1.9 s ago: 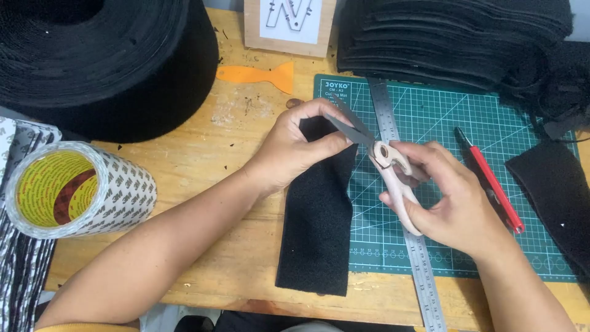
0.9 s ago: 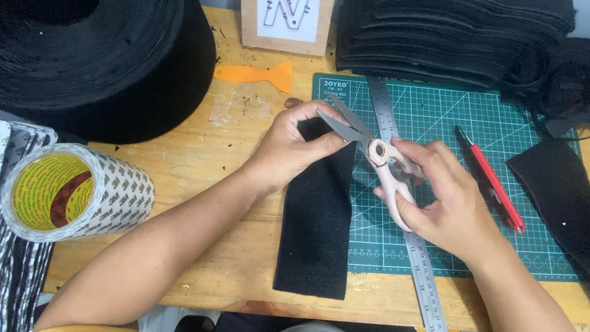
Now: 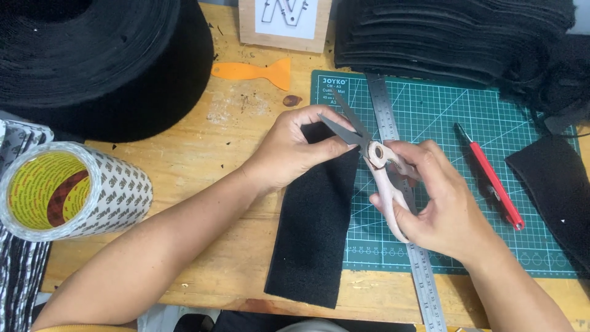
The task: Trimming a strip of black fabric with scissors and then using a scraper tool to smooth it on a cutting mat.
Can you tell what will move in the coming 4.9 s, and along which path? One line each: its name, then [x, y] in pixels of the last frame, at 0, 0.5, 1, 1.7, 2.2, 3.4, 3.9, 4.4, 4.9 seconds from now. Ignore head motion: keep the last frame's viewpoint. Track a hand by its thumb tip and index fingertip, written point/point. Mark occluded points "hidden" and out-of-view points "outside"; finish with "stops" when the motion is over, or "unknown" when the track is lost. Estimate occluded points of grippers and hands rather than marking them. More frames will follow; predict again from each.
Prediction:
scissors with pale pink handles: [376, 154] [375, 155] [374, 155] [403, 128] [409, 128] [402, 128] [402, 130] [405, 128] [393, 134]
black fabric strip: [313, 215] [313, 216] [313, 217] [320, 214] [334, 226] [297, 208] [302, 207] [305, 195] [293, 163]
left hand: [355, 145]/[353, 132] [356, 141]/[356, 130] [356, 144]/[355, 133] [354, 138]/[360, 125] [353, 160]/[350, 122] [358, 148]/[363, 143] [368, 161]/[372, 151] [360, 161]/[362, 153] [367, 165]/[367, 157]
right hand: [373, 201]/[384, 148] [370, 199]/[382, 149] [370, 199]/[382, 150] [391, 178]/[397, 139] [388, 176]/[414, 132] [384, 175]/[406, 135] [384, 175]/[404, 131] [384, 171]/[408, 129] [376, 181]/[390, 141]

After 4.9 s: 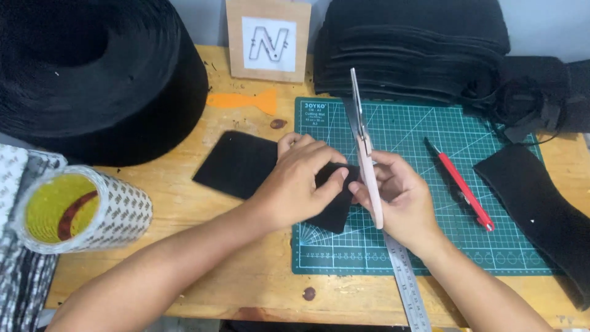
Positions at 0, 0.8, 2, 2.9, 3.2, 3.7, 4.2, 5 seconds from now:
scissors with pale pink handles: [364, 148] [365, 162] [358, 169] [355, 170] [352, 169] stops
black fabric strip: [278, 177] [264, 167] [263, 167] [262, 166] stops
left hand: [343, 175]/[344, 168] [333, 159]/[333, 151] [335, 160]/[328, 157] [332, 159]/[324, 158] [331, 158]/[325, 157] stops
right hand: [353, 189]/[362, 154] [374, 206]/[365, 164] [368, 210]/[358, 166] [365, 211]/[357, 169] [363, 210]/[354, 169] [361, 210]/[354, 170] [359, 212]/[353, 169] [357, 207]/[352, 174]

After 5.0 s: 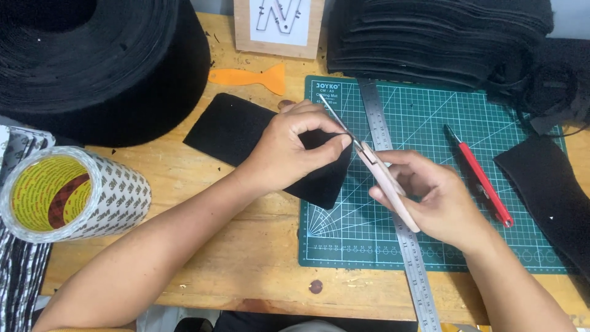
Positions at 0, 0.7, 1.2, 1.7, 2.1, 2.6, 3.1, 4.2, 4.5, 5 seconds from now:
scissors with pale pink handles: [366, 154] [371, 160] [370, 161] [368, 161] [364, 154] [405, 123] [400, 136] [398, 132] [401, 135] [378, 143]
black fabric strip: [269, 148] [274, 153] [273, 152] [272, 153] [269, 149] [276, 158] [291, 166] [325, 134] [319, 175] [329, 239]
left hand: [347, 142]/[345, 142] [351, 151]/[350, 148] [349, 150]/[348, 147] [349, 150]/[350, 146] [347, 146]/[345, 145] [354, 154]/[360, 134] [357, 177]/[367, 156] [274, 63]/[272, 55] [306, 90]/[311, 81] [360, 166]/[370, 157]
right hand: [373, 198]/[368, 163] [382, 208]/[368, 164] [376, 209]/[370, 159] [372, 207]/[369, 160] [371, 198]/[367, 162] [396, 168]/[397, 141] [377, 183]/[394, 139] [400, 188]/[405, 145] [407, 188]/[405, 144] [367, 185]/[380, 143]

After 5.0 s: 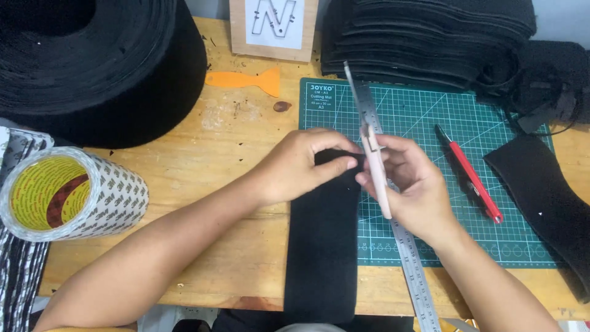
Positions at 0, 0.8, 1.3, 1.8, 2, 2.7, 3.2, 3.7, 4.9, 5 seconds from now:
scissors with pale pink handles: [370, 141] [379, 131] [378, 152] [375, 158] [374, 158] [371, 155] [367, 153] [365, 154] [361, 155] [360, 151]
black fabric strip: [324, 235] [342, 224] [322, 213] [317, 217] [315, 218] [314, 215] [317, 216] stops
left hand: [353, 164]/[363, 155] [345, 143]/[342, 139] [345, 137]/[347, 138] [346, 139]/[346, 143] [346, 140]/[346, 144] [342, 144]/[348, 140] [343, 140]/[348, 135] [342, 141]/[346, 134] [344, 142]/[341, 147] [344, 138]/[344, 145]
right hand: [360, 182]/[371, 141] [368, 184]/[382, 141] [390, 198]/[376, 161] [384, 200]/[371, 160] [383, 200]/[369, 158] [376, 196]/[376, 147] [370, 195]/[371, 151] [365, 199]/[369, 152] [367, 195]/[364, 158] [369, 193]/[364, 159]

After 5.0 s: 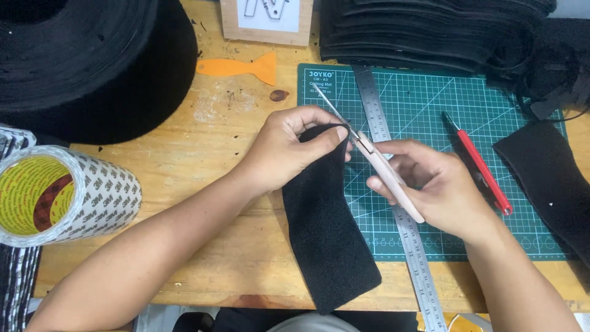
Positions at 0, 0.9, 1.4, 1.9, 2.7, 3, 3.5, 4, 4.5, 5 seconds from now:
scissors with pale pink handles: [364, 145] [379, 152] [375, 156] [370, 151] [385, 129] [386, 134] [419, 108] [388, 125] [369, 137] [378, 155]
black fabric strip: [321, 218] [320, 220] [316, 223] [316, 222] [316, 223] [333, 230] [339, 199] [296, 195] [270, 165] [265, 159]
left hand: [347, 132]/[347, 139] [350, 139]/[353, 142] [350, 141]/[352, 147] [348, 140]/[350, 144] [349, 142]/[351, 144] [356, 155]/[364, 142] [342, 133]/[330, 111] [348, 142]/[350, 132] [347, 147]/[348, 142] [341, 133]/[342, 132]
right hand: [374, 189]/[368, 153] [390, 203]/[375, 155] [383, 206]/[369, 156] [379, 196]/[369, 160] [385, 176]/[386, 146] [371, 183]/[381, 139] [392, 155]/[417, 118] [374, 167]/[390, 130] [363, 184]/[372, 146] [386, 199]/[377, 157]

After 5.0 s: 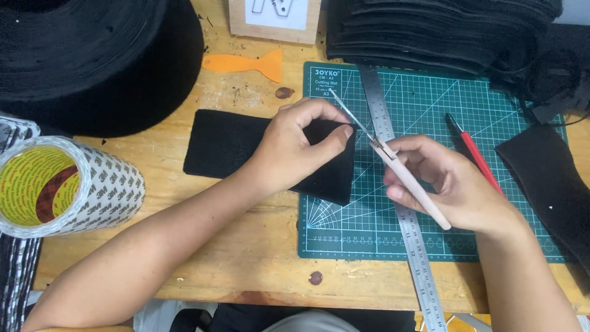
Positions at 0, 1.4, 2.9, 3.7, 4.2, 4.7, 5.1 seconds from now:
scissors with pale pink handles: [383, 153] [376, 148] [372, 151] [371, 150] [371, 150] [388, 128] [395, 124]
left hand: [348, 131]/[349, 130] [348, 135]/[354, 129] [347, 134]/[348, 135] [349, 135]/[348, 136] [350, 135]/[350, 135] [350, 134]/[351, 129] [352, 136]/[359, 118]
right hand: [390, 197]/[382, 156] [377, 190]/[382, 147] [374, 195]/[374, 155] [374, 191]/[373, 158] [375, 190]/[373, 160] [387, 172]/[388, 142] [383, 173]/[395, 130]

